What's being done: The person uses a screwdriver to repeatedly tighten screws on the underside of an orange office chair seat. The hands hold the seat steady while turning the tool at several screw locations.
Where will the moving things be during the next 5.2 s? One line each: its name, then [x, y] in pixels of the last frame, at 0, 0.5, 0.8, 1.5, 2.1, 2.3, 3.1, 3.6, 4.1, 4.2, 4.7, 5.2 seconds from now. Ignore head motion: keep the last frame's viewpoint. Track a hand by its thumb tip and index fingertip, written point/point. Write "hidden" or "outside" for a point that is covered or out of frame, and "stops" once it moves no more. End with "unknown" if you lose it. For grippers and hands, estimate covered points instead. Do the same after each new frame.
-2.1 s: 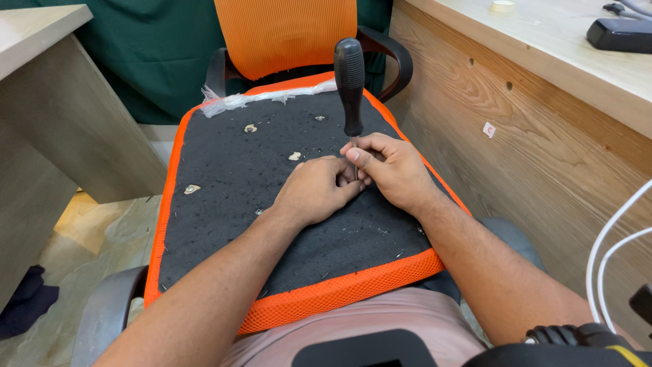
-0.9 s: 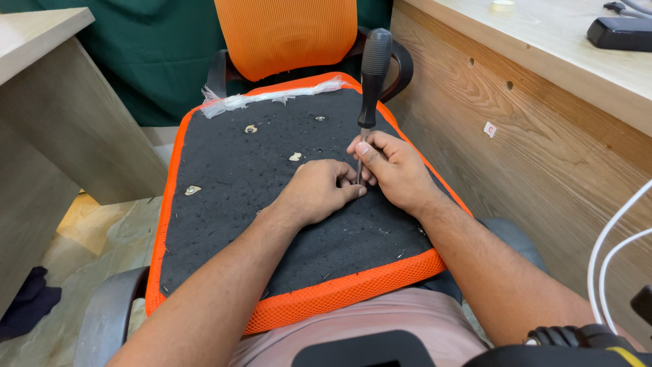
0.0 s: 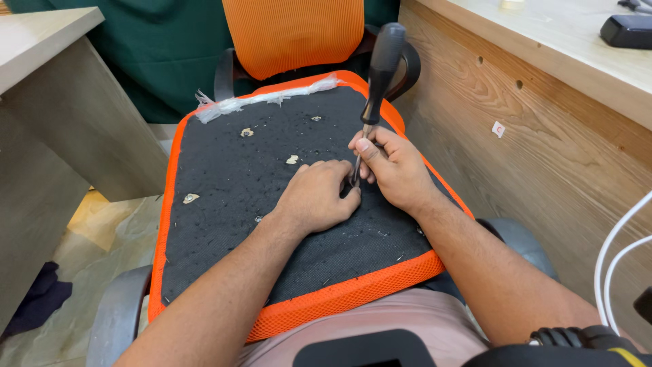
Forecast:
black-handled screwdriver: [375, 100] [351, 103] [347, 105] [346, 105] [344, 108] [350, 106] [354, 106] [350, 106] [350, 108] [354, 105] [355, 108] [362, 106]
left hand: [355, 194]/[347, 186] [360, 186]/[349, 182] [358, 188]/[347, 183] [359, 189]/[342, 195] [360, 187]/[355, 186] [360, 190]/[355, 187] [359, 187]/[351, 193] [359, 179]/[358, 180] [362, 176]/[362, 177] [360, 177]/[357, 177] [365, 182]/[353, 178] [364, 183]/[354, 179]
right hand: [360, 141]/[352, 149] [350, 150]/[342, 153] [348, 153]/[341, 153] [349, 154]/[341, 151] [349, 155]/[341, 153] [350, 151]/[339, 157] [352, 151]/[343, 157] stops

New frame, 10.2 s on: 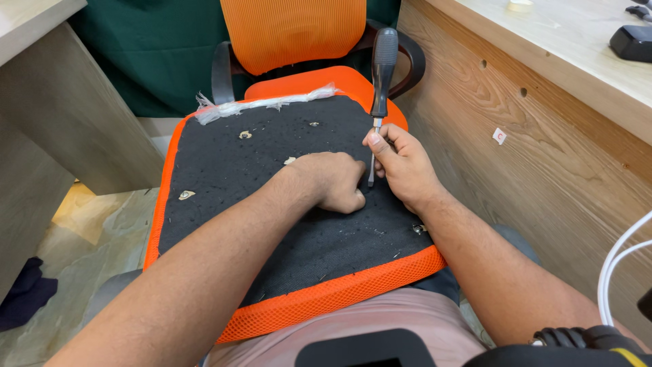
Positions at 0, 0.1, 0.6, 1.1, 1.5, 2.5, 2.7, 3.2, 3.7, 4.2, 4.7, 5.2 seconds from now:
black-handled screwdriver: [380, 100] [380, 100] [369, 104] [367, 105] [349, 107] [355, 108] [356, 108] [368, 104] [424, 89] [405, 92] [398, 92] [417, 90]
left hand: [351, 198]/[347, 186] [352, 198]/[345, 186] [350, 188]/[346, 185] [355, 188]/[347, 188] [355, 191]/[343, 189] [359, 189]/[353, 188] [356, 172]/[359, 174] [328, 186]/[330, 173] [344, 198]/[341, 179] [350, 193]/[349, 191] [348, 199]/[352, 189] [356, 201]/[350, 190]
right hand: [371, 135]/[366, 147] [371, 135]/[367, 147] [359, 145]/[356, 153] [354, 150]/[351, 155] [349, 153]/[349, 147] [351, 155]/[345, 154] [351, 152]/[343, 155] [357, 143]/[348, 148] [400, 117]/[389, 123] [384, 127]/[375, 134] [385, 127]/[376, 136] [396, 122]/[385, 131]

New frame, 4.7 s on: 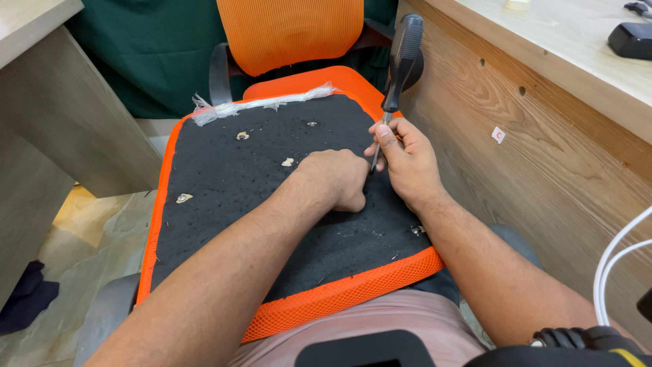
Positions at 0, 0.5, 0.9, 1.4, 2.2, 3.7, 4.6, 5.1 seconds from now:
black-handled screwdriver: [394, 92] [413, 90] [415, 89] [416, 89] [415, 93] [409, 95] [411, 85] [407, 91]
left hand: [344, 200]/[348, 189] [353, 201]/[347, 190] [353, 199]/[357, 187] [352, 195]/[353, 187] [348, 202]/[344, 197] [337, 175]/[341, 173] [391, 159]/[389, 152] [397, 162]/[397, 154]
right hand: [381, 127]/[373, 136] [392, 122]/[382, 131] [397, 119]/[384, 128] [395, 119]/[384, 128] [395, 122]/[384, 130] [414, 121]/[403, 129] [401, 114]/[396, 113] [405, 119]/[398, 118]

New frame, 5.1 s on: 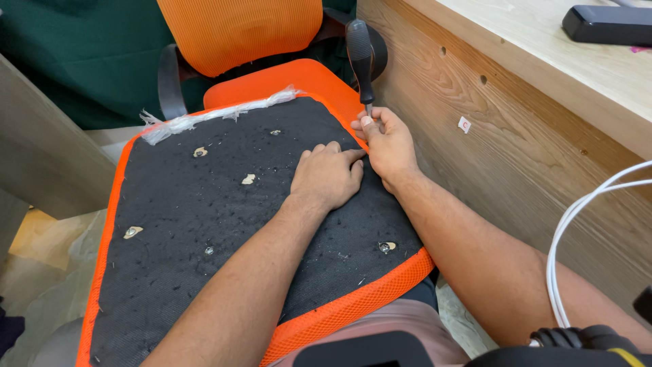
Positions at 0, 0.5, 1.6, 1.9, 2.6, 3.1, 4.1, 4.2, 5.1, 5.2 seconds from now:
black-handled screwdriver: [366, 88] [379, 88] [358, 85] [359, 83] [360, 82] [371, 79] [361, 80] [364, 82] [360, 83] [354, 86]
left hand: [360, 165]/[360, 155] [364, 174]/[359, 166] [363, 156]/[351, 161] [360, 159]/[349, 164] [362, 158]/[356, 159] [362, 158]/[356, 159] [364, 157]/[357, 158] [363, 157]/[356, 159] stops
right hand: [365, 118]/[359, 117] [375, 120]/[372, 116] [352, 122]/[347, 120] [356, 114]/[357, 108] [356, 90]/[361, 89] [360, 84]/[368, 74] [350, 96]/[353, 88] [351, 101]/[354, 96] [354, 101]/[349, 88] [346, 100]/[351, 87]

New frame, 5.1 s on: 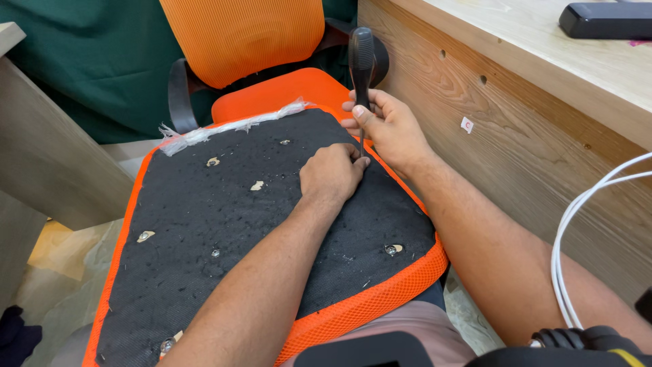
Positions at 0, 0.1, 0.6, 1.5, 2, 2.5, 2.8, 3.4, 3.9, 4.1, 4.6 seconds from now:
black-handled screwdriver: [362, 90] [356, 92] [364, 90] [359, 94] [361, 94] [365, 92] [366, 92] [375, 89] [365, 93] [365, 92] [354, 93]
right hand: [356, 107]/[351, 94] [348, 106]/[353, 93] [361, 103]/[358, 95] [355, 122]/[362, 102] [357, 128]/[355, 129] [356, 132]/[357, 130] [359, 132]/[362, 131] [367, 128]/[361, 126] [358, 133]/[360, 127] [359, 133]/[365, 131] [357, 135]/[358, 128]

